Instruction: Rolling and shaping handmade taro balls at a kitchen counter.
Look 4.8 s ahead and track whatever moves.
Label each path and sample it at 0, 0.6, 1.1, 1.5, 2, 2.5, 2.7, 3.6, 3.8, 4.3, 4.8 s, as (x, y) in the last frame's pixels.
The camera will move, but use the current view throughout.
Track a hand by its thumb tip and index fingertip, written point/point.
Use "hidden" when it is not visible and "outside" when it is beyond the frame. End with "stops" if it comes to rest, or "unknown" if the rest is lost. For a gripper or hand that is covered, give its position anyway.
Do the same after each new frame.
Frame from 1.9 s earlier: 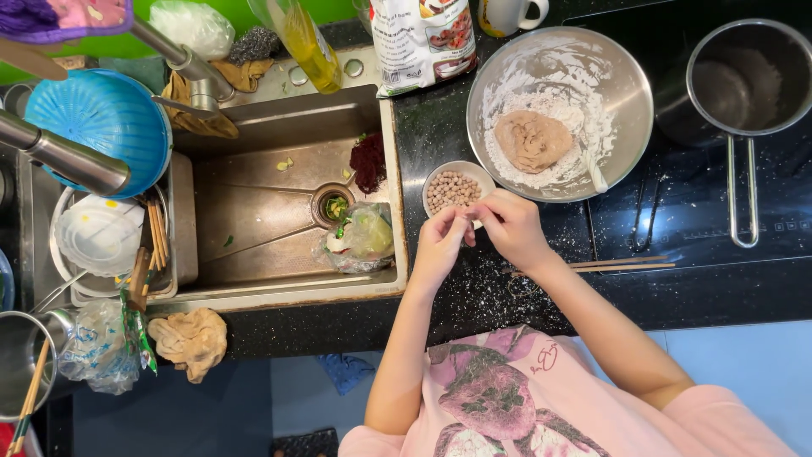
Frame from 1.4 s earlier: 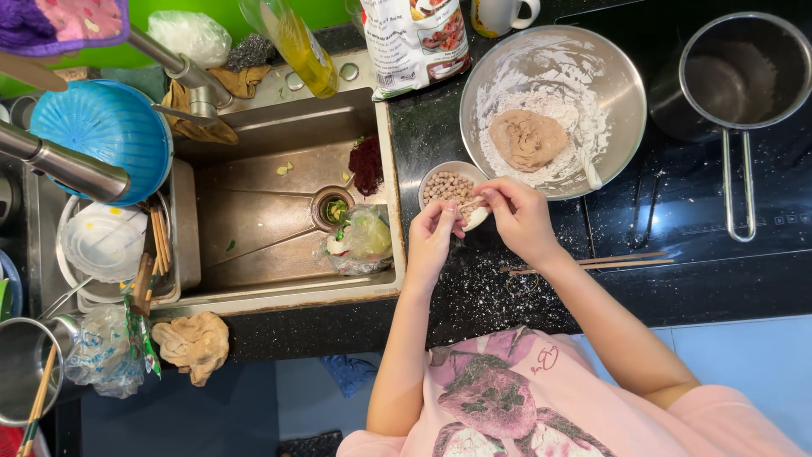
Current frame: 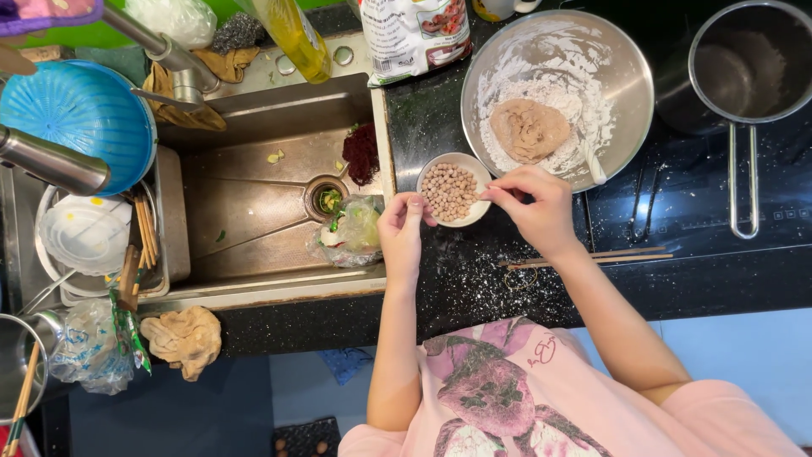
small piece of taro dough: (416, 203) (417, 202) (410, 201) (440, 200) (409, 199) (412, 197) (412, 198) (422, 198) (444, 200) (421, 196) (425, 198)
left hand: (416, 196)/(427, 200) (418, 196)/(427, 201) (410, 197)/(420, 202) (443, 197)/(452, 205) (410, 195)/(417, 197) (414, 192)/(423, 196) (413, 193)/(421, 197) (423, 195)/(432, 199) (447, 198)/(456, 205) (422, 194)/(427, 190) (427, 195)/(429, 191)
right hand: (492, 188)/(491, 183) (474, 191)/(471, 184) (447, 206)/(428, 185) (452, 210)/(447, 194) (493, 165)/(494, 172) (484, 173)/(482, 175) (473, 176)/(471, 170) (455, 190)/(441, 173) (455, 212)/(449, 195) (492, 170)/(493, 175) (477, 178)/(478, 173)

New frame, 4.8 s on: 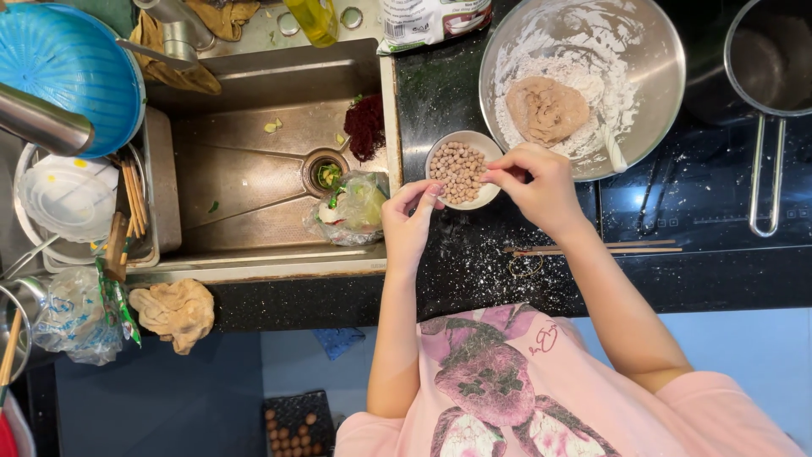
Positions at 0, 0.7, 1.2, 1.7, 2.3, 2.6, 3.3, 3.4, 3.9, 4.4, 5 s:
small piece of taro dough: (434, 189) (426, 187) (455, 190) (426, 182) (423, 186) (430, 185) (449, 189) (454, 193) (424, 193) (462, 184) (452, 166)
left hand: (436, 187)/(439, 182) (427, 185)/(432, 181) (454, 190)/(463, 196) (428, 182)/(425, 169) (424, 184)/(429, 180) (428, 187)/(433, 181) (447, 194)/(445, 187) (451, 195)/(446, 177) (428, 197)/(432, 190) (462, 189)/(460, 176) (442, 189)/(457, 163)
right hand: (491, 173)/(493, 167) (457, 198)/(444, 172) (464, 198)/(466, 188) (501, 163)/(495, 153) (481, 177)/(479, 179) (472, 177)/(468, 174) (466, 195)/(455, 174) (460, 210)/(453, 184) (460, 191)/(457, 181) (472, 190)/(473, 179) (479, 166)/(470, 148)

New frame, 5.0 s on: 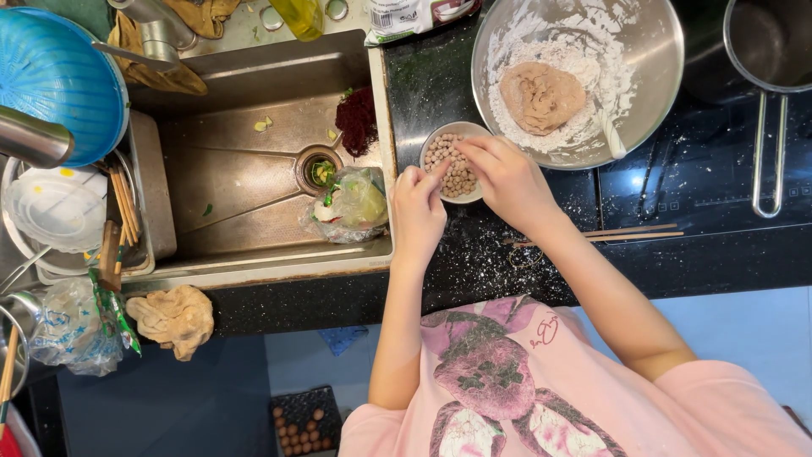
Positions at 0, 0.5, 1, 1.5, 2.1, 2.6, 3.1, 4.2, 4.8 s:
left hand: (435, 188)/(449, 161) (426, 184)/(429, 165) (437, 180)/(433, 171) (437, 181)/(435, 176) (435, 182)/(434, 178) (493, 113)/(471, 136) (489, 107)/(479, 126) (412, 148)/(414, 169) (510, 114)/(481, 112)
right hand: (471, 164)/(461, 146) (529, 135)/(523, 124) (561, 84)/(557, 67) (522, 32)/(571, 0) (533, 27)/(557, 26) outside outside (445, 162)/(451, 153) (616, 25)/outside

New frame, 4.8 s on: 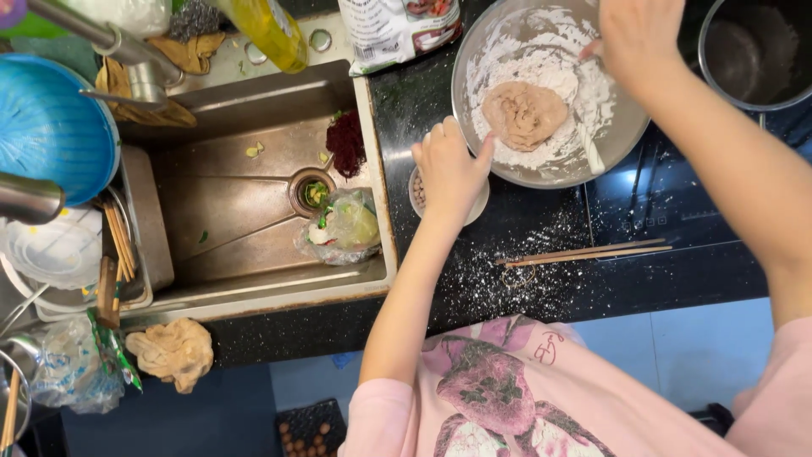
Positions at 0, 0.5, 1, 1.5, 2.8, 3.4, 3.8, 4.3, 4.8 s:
large steel mixing bowl: (553, 89) (557, 84) (569, 114) (575, 126) (550, 125) (550, 125) (550, 125) (560, 122) (557, 128)
left hand: (489, 136)/(461, 135) (472, 134)/(461, 125) (476, 145)/(466, 133) (481, 151)/(472, 138) (386, 190)/(378, 201) (396, 189)/(389, 199) (480, 163)/(448, 166) (471, 162)/(457, 145) (469, 164)/(456, 144)
right hand: (586, 45)/(620, 16) (557, 17)/outside (570, 42)/outside (537, 59)/(543, 8) (418, 196)/(416, 190) (443, 160)/(443, 145) (601, 136)/(648, 88) (605, 97)/(619, 17) (537, 77)/(511, 16)

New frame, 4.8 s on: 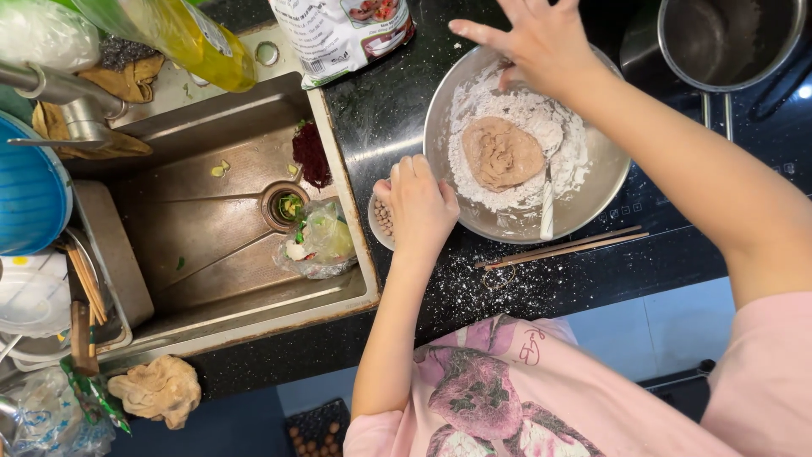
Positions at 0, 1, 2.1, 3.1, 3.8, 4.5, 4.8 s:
large lump of taro dough: (501, 154) (501, 154) hidden (501, 132) (515, 116) stops
left hand: (442, 185)/(426, 167) (361, 202)/(347, 208) (388, 221)/(380, 223) (443, 193)/(421, 183) stops
right hand: (503, 84)/(467, 29) (411, 205)/(389, 187) (424, 188)/(423, 172) (512, 155)/(506, 95) (488, 187)/(460, 155) (478, 175)/(480, 172) (449, 163)/(445, 107)

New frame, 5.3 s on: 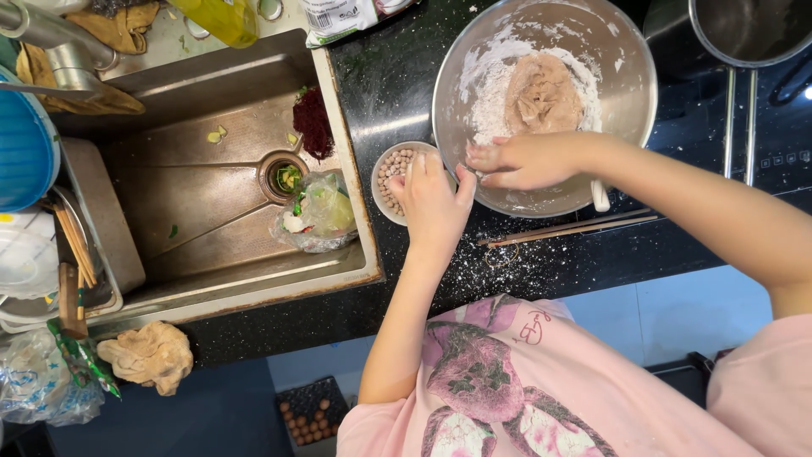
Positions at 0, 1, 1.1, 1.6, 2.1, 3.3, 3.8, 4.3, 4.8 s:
large lump of taro dough: (544, 94) (533, 114) (529, 114) (546, 99) stops
left hand: (462, 169)/(444, 163) (462, 167)/(446, 159) (460, 168)/(445, 159) (463, 165)/(444, 159) (351, 187)/(348, 187) (379, 209)/(373, 206) (375, 210)/(374, 205) (378, 213)/(372, 210) (381, 214)/(376, 210)
right hand: (483, 177)/(466, 149) (511, 58)/(555, 26) (520, 36)/(570, 19) (463, 107)/(457, 96) (404, 193)/(398, 186) (426, 219)/(395, 204) (406, 238)/(406, 205) (407, 253)/(411, 200) (403, 260)/(407, 195)

